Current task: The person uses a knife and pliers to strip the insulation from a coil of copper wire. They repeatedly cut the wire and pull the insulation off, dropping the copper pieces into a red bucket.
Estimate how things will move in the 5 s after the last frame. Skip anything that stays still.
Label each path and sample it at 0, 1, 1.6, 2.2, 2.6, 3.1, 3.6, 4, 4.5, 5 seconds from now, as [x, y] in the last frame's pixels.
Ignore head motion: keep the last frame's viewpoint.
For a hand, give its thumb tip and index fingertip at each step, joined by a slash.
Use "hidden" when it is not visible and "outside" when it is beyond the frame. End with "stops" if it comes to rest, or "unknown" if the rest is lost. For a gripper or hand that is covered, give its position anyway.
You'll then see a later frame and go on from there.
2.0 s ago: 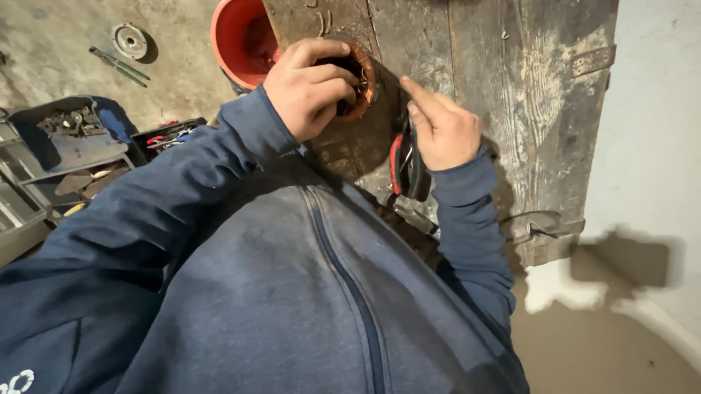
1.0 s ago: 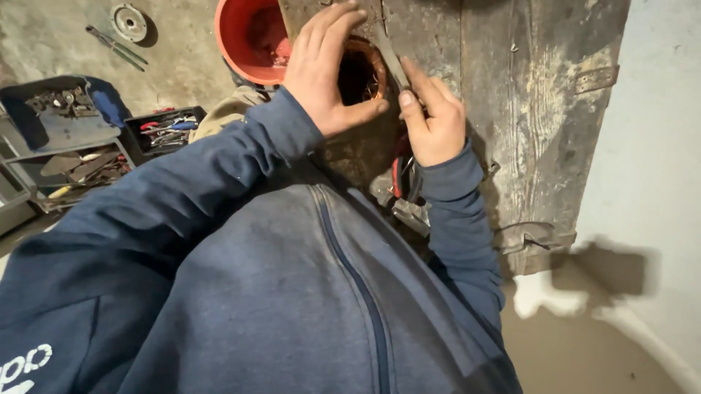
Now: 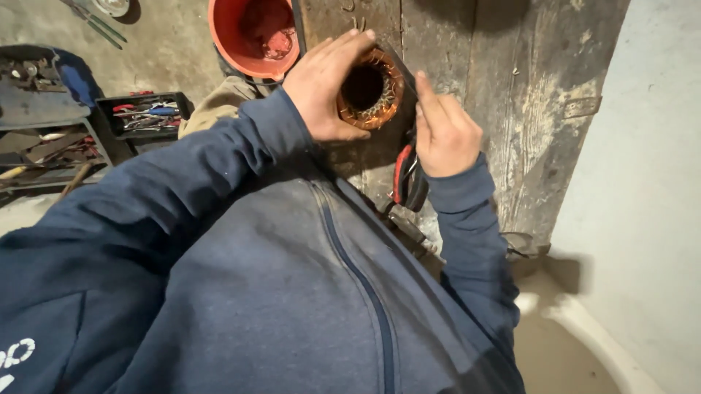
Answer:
motor stator with copper windings: [368, 88] [365, 87] [373, 99] [370, 93] [374, 83] [380, 76] [380, 91] [380, 113] [370, 82] [378, 72]
knife with dark handle: [411, 82] [399, 78] [435, 73] [429, 78] [428, 56] [419, 60] [419, 66] [402, 110] [386, 82] [379, 99]
left hand: [364, 130]/[368, 34] [356, 131]/[367, 9] [381, 104]/[388, 86] [370, 94]/[368, 79] [379, 94]/[377, 78] [382, 92]/[381, 75] [372, 83]/[359, 59] [367, 94]/[365, 69] [360, 93]/[386, 63] [365, 103]/[391, 81]
right hand: [422, 108]/[421, 69] [412, 109]/[412, 75] [406, 91]/[406, 74] [400, 79]/[400, 85] [402, 80]/[401, 88] [401, 65]/[399, 78] [404, 76]/[405, 83] [386, 105]/[392, 78] [381, 94]/[389, 96] [380, 93]/[387, 99]

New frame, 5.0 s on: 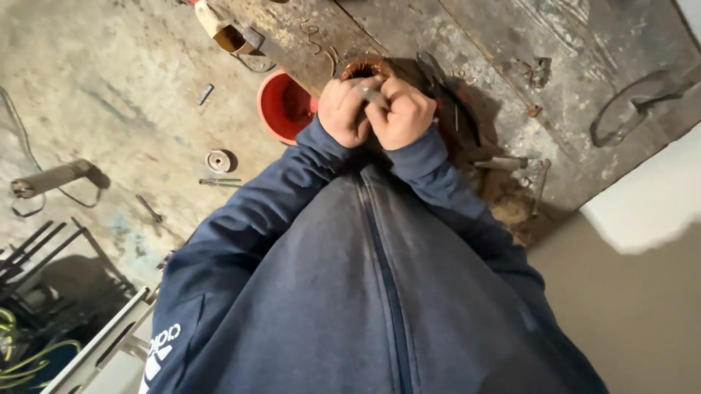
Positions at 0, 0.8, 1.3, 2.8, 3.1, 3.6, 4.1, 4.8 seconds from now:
motor stator with copper windings: [365, 77] [367, 107] [365, 108] [354, 122] [351, 118] [351, 113] [354, 110] [359, 113]
knife with dark handle: [375, 96] [395, 87] [393, 95] [439, 105] [395, 110] [388, 103] [387, 99] [412, 85]
left hand: [370, 106]/[376, 78] [383, 142]/[349, 66] [374, 145]/[347, 57] [351, 111]/[360, 84] [358, 105]/[351, 80] [353, 99]/[342, 66] [344, 97]/[332, 56] [356, 103]/[359, 94]
right hand: [374, 91]/[381, 93] [415, 117]/[406, 84] [414, 128]/[402, 95] [443, 125]/[437, 97] [411, 132]/[407, 97] [401, 124]/[395, 94] [401, 118]/[392, 90] [419, 109]/[415, 75]

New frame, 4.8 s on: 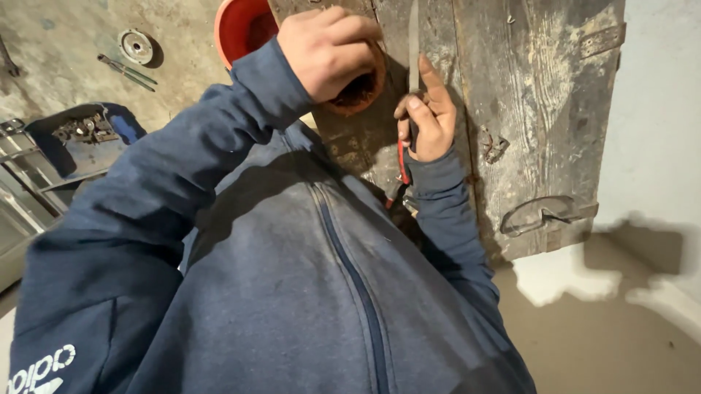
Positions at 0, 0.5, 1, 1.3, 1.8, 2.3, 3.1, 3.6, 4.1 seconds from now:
motor stator with copper windings: [355, 81] [358, 74] [349, 61] [350, 57] [354, 61] [356, 65] [343, 80] [359, 66] [393, 57]
knife with dark handle: [414, 68] [427, 48] [396, 54] [393, 48] [391, 50] [395, 64] [438, 54] [467, 62] [512, 55]
left hand: [356, 67]/[363, 58] [341, 60]/[355, 40] [338, 63]/[341, 24] [353, 67]/outside [350, 69]/[342, 3] [351, 73]/outside [344, 57]/[352, 46] [348, 67]/[345, 51] [343, 73]/[368, 21]
right hand: [413, 99]/[421, 58] [430, 66]/[421, 43] [408, 85]/[412, 46] [408, 84]/[412, 46] [407, 89]/[410, 50] [413, 92]/[411, 53] [437, 88]/[446, 64] [463, 85]/[477, 61] [437, 112]/[455, 89]

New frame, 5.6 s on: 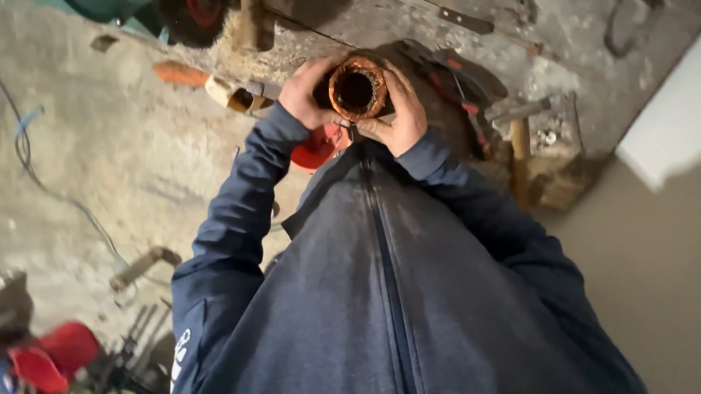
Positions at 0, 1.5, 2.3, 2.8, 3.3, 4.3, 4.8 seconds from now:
motor stator with copper windings: [357, 89] [350, 73] [359, 72] [355, 67] [355, 69] [335, 68] [341, 70]
left hand: [348, 119]/[338, 54] [364, 105]/[339, 36] [366, 110]/[341, 47] [366, 105]/[329, 39] [364, 104]/[329, 41] [356, 75]/[331, 35] [362, 84]/[334, 39]
right hand: [358, 125]/[387, 68] [354, 101]/[339, 22] [364, 86]/[337, 50] [356, 84]/[342, 41] unknown

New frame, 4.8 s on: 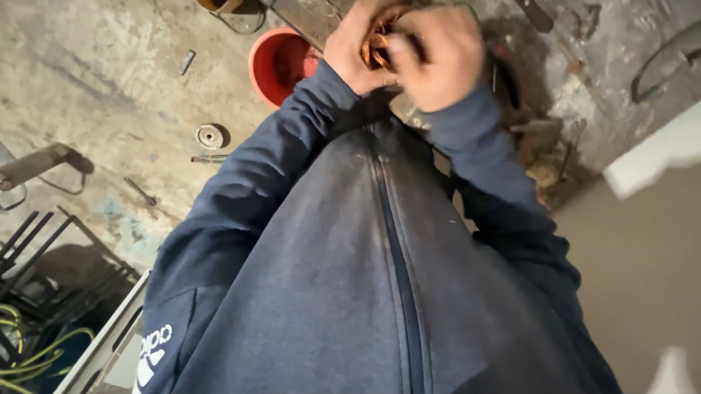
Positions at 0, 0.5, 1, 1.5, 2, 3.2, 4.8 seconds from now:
motor stator with copper windings: [386, 46] [395, 65] [382, 63] [380, 70] [359, 65] [374, 26] hidden
red and black pliers: [502, 72] [488, 59] [503, 77] [468, 76] [455, 81] [467, 109] [425, 107]
left hand: [402, 68]/outside [404, 58]/[408, 36] [408, 55]/[404, 41] [406, 61]/[404, 49] [394, 66]/[381, 23] [380, 68]/[398, 30] unknown
right hand: [400, 37]/[410, 25] [475, 82]/[514, 44] [493, 110]/[492, 80] [504, 100]/[506, 37] [489, 103]/[491, 70] [494, 135]/[470, 128] [439, 136]/[442, 117]

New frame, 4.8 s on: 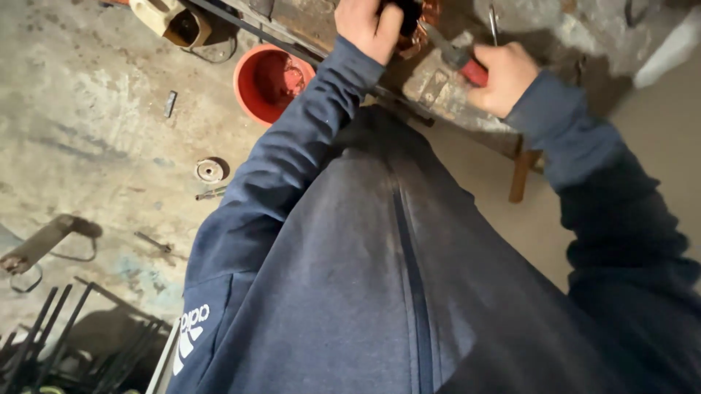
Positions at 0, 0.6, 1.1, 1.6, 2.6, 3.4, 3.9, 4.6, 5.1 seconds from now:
motor stator with copper windings: hidden outside [424, 19] [431, 37] [461, 16] [461, 16] [461, 16] outside outside
red and black pliers: [458, 59] [439, 74] [440, 63] [442, 81] [476, 69] [481, 18] [496, 47] outside outside
right hand: [469, 90]/[467, 72] [456, 113]/[431, 84] [454, 95]/[476, 34] [457, 119]/[417, 101] [492, 118]/[457, 85] [492, 61]/outside [501, 59]/[477, 24] outside outside

